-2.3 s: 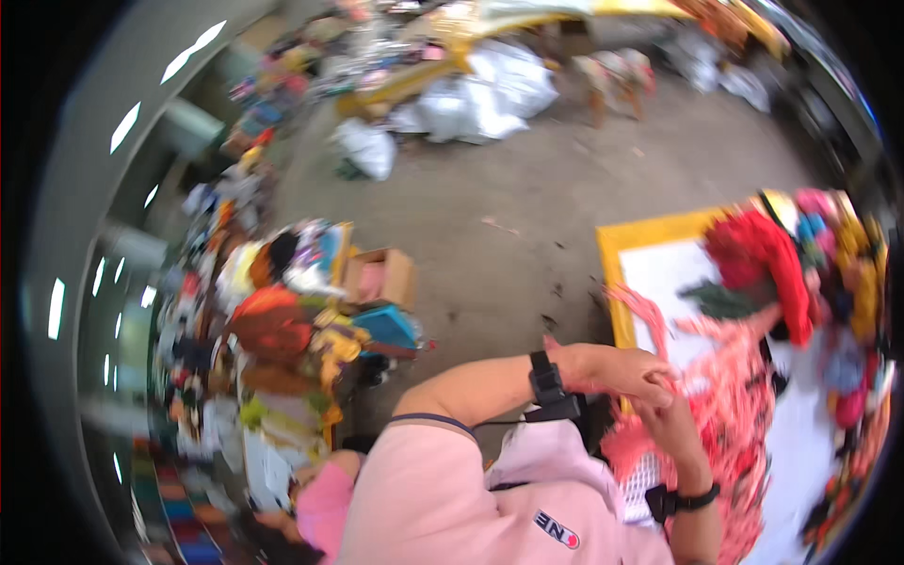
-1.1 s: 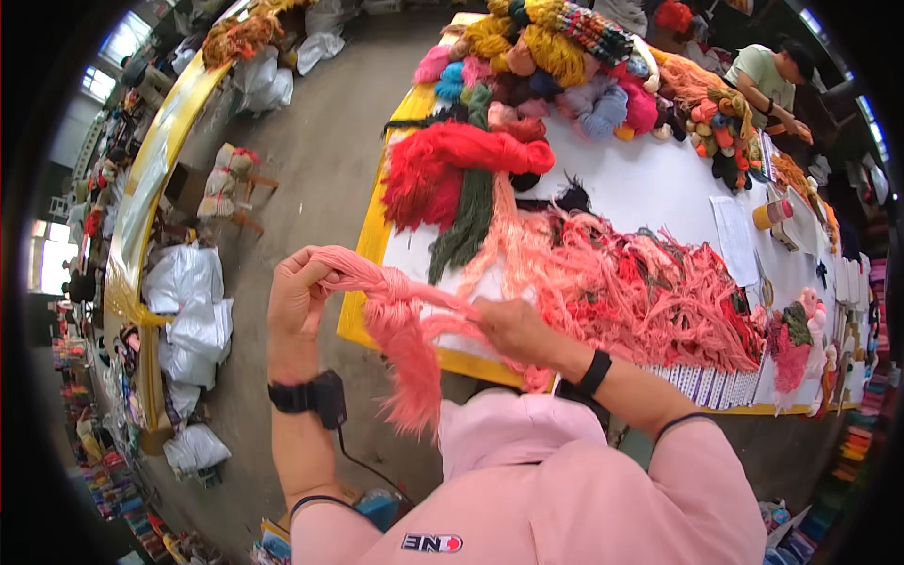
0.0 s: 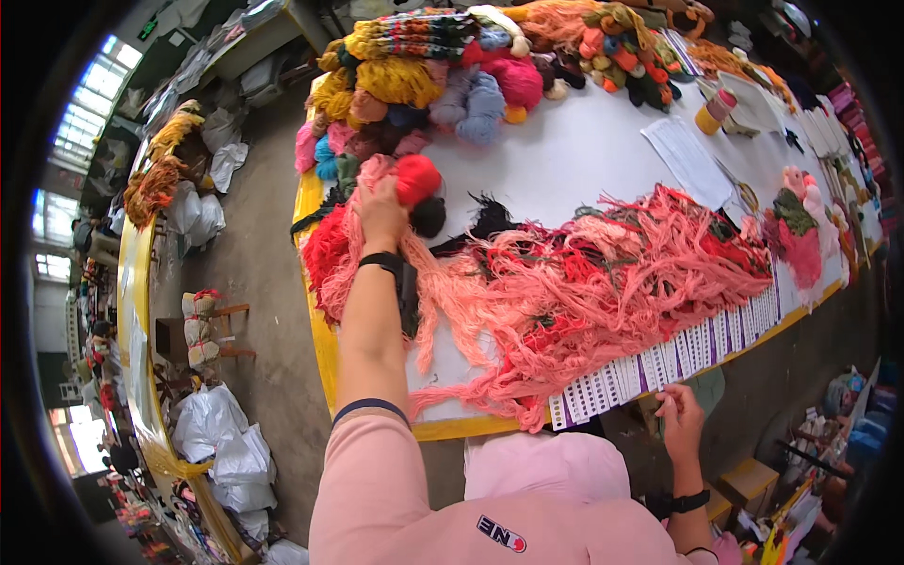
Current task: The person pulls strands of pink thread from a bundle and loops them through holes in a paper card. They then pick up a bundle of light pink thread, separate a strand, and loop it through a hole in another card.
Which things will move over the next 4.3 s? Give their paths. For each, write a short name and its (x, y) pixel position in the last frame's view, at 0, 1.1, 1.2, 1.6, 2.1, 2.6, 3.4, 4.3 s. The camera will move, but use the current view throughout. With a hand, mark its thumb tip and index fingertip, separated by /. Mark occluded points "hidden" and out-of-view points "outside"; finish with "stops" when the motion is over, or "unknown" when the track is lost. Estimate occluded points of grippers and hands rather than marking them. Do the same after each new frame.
coral pink thread bundle: (364, 212) (330, 271) stops
light pink thread bundle: (822, 226) (822, 226) (822, 226) (822, 226) (822, 226) (827, 229) (853, 301) (808, 312)
right hand: (666, 397)/(663, 389) (746, 295)/(743, 291) (741, 278)/(737, 274) (763, 307)/(760, 304) (771, 311)/(767, 309) (821, 238)/(822, 238) (861, 305)/(859, 287) (808, 316)/(814, 305)

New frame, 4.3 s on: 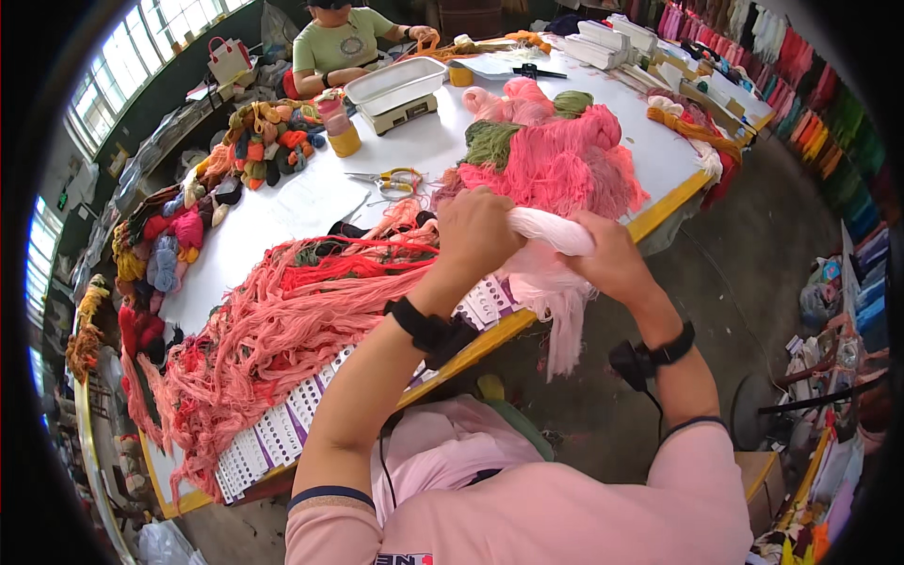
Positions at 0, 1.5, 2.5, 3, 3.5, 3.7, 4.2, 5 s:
light pink thread bundle: (551, 254) (512, 64) (331, 125) (137, 311) (107, 372) (168, 365) (179, 364) (182, 366)
left hand: (520, 235)/(509, 215) (330, 155)/(377, 130) (256, 213)/(383, 253) unknown
right hand: (563, 259)/(567, 232) (671, 92)/(652, 60) (352, 66)/(329, 49) (338, 188)/(330, 171) (489, 392)/(498, 402) (529, 422)/(536, 407) (507, 446)/(520, 437) (506, 441)/(517, 430)

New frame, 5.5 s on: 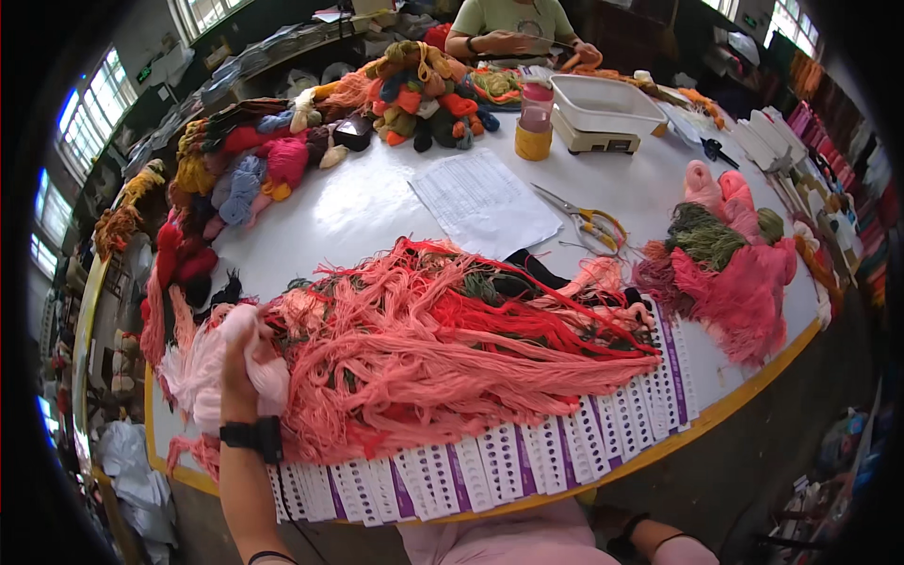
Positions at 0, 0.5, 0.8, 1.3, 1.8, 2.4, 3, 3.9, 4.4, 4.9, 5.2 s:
light pink thread bundle: (219, 364) (229, 396) (236, 384) (251, 380) (249, 389) (245, 410) (246, 417) stops
left hand: (246, 324)/(261, 309) (272, 348)/(299, 330) (286, 369)/(305, 348) (303, 380)/(313, 366) (304, 386)/(308, 370) (324, 416)/(316, 386) (327, 431)/(324, 394) (333, 437)/(328, 397) (335, 437)/(330, 398) (342, 434)/(334, 396) (335, 432)/(327, 404)
right hand: (586, 526)/(588, 511) (384, 436)/(385, 421) (304, 382)/(308, 380) (317, 387)/(324, 395) (333, 381)/(332, 389) (339, 400)/(340, 409) (348, 398)/(348, 409) (346, 407)/(346, 418) (342, 427)/(346, 428) (339, 415)/(342, 419) (346, 420)/(349, 423)

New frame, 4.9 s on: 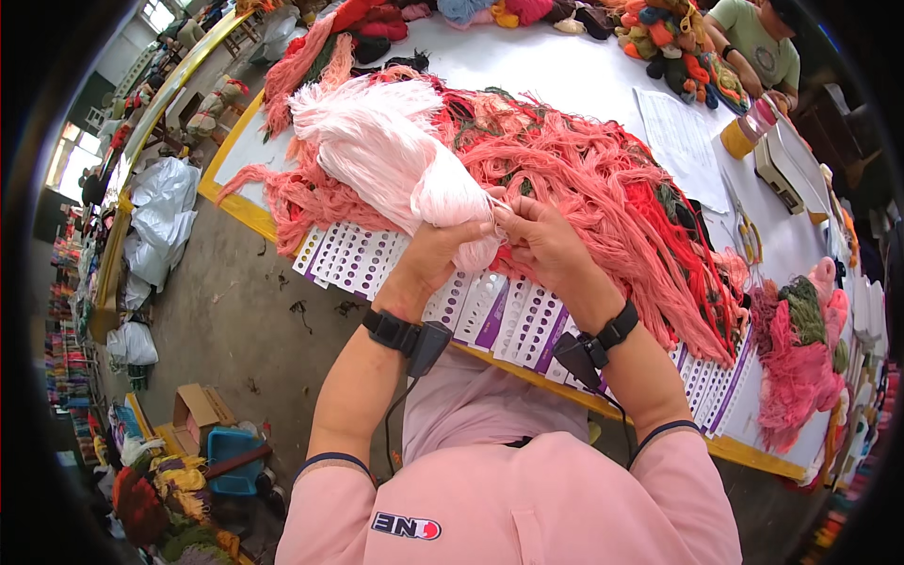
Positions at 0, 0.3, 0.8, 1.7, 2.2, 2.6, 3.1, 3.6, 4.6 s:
left hand: (491, 228)/(500, 194) (482, 223)/(486, 197) (484, 220)/(489, 198) (476, 211)/(482, 192) (482, 221)/(486, 195) (481, 220)/(485, 197) (479, 219)/(482, 195) (475, 219)/(480, 196) (482, 221)/(486, 196)
right hand: (502, 210)/(497, 217) (500, 220)/(498, 226) (507, 217)/(504, 225) (492, 222)/(491, 225) (502, 223)/(499, 224) (511, 211)/(504, 207) (499, 225)/(492, 222) stops

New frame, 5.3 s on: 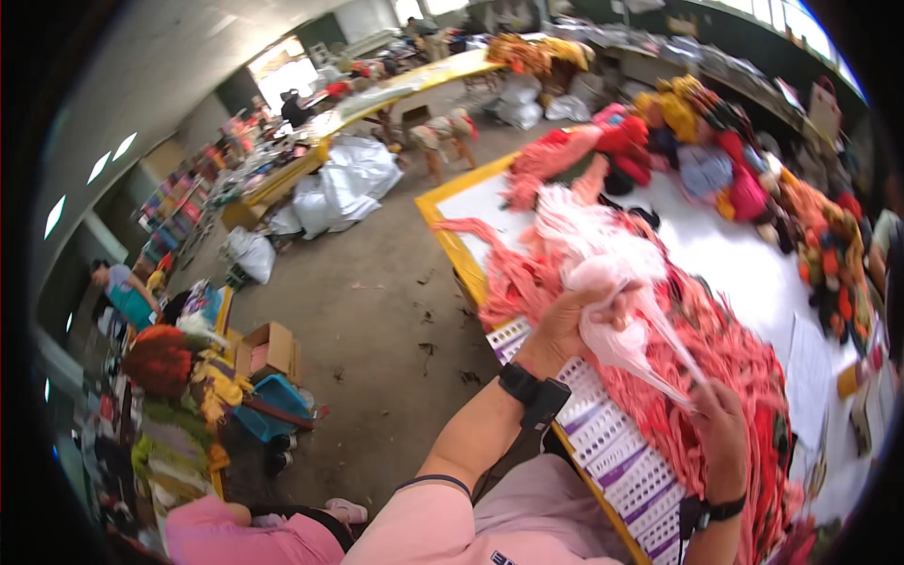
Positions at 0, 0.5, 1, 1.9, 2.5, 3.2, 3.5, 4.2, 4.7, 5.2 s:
light pink thread bundle: (600, 268) (538, 237) (347, 182) (459, 256) (491, 273) (463, 172) (472, 83) (551, 211) (532, 231) (530, 227)
light pink thread strand: (678, 356) (725, 312) (819, 477) (650, 357) (694, 382) (664, 349) (668, 335) (665, 378) (658, 360) (656, 357)
white and purple punched paper card: (508, 338) (508, 338) (508, 338) (508, 338) (508, 338) (508, 338) (508, 338) (508, 338) (510, 313) (513, 316)
left hand: (610, 288)/(634, 284) (452, 172)/(455, 169) (320, 92)/(315, 82) (475, 249)/(478, 249) (528, 286)/(527, 288) (462, 108)/(474, 109) (469, 51)/(474, 59) (555, 257)/(554, 262) (531, 302)/(533, 294) (526, 304)/(529, 304)
right hand: (704, 388)/(697, 401) (826, 332)/(822, 347) unknown

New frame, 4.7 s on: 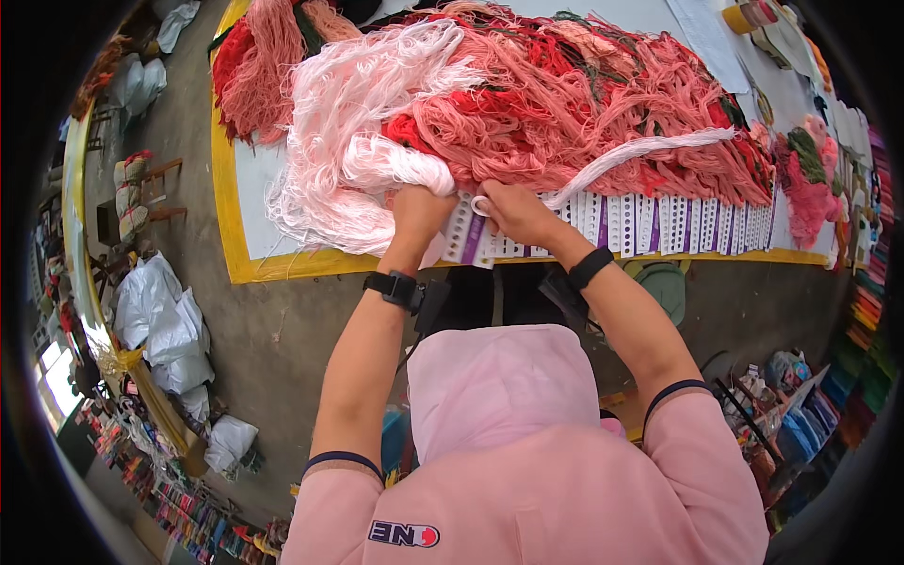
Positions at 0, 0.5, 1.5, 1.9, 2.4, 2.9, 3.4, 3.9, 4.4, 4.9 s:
light pink thread bundle: (360, 141) (363, 145) (360, 145) (375, 150) (316, 167) (340, 156) (338, 148) (301, 114) (377, 134) (375, 135)
light pink thread strand: (633, 150) (630, 149) (613, 162) (631, 160) (384, 193) (453, 200) (427, 185) (422, 180) hidden hidden
white and purple punched paper card: (472, 234) (485, 239) (479, 239) (484, 239) (474, 235) (468, 235) (478, 225) (499, 237) stops
left hand: (455, 195)/(441, 183) (465, 207)/(465, 203) (443, 197)/(446, 191) (469, 240)/(483, 212) (262, 186)/(267, 172) (436, 206)/(433, 201) (375, 178)/(379, 175) (308, 127)/(339, 96) (443, 175)/(469, 162) (438, 173)/(469, 164)
right hand: (481, 202)/(490, 202) (483, 200)/(487, 201) (488, 207)/(489, 187) (491, 192)/(490, 190) (487, 193)/(492, 191) (473, 208)/(470, 194) (483, 211)/(478, 194) (502, 158)/(479, 156) (476, 211)/(477, 218) (497, 204)/(492, 213)

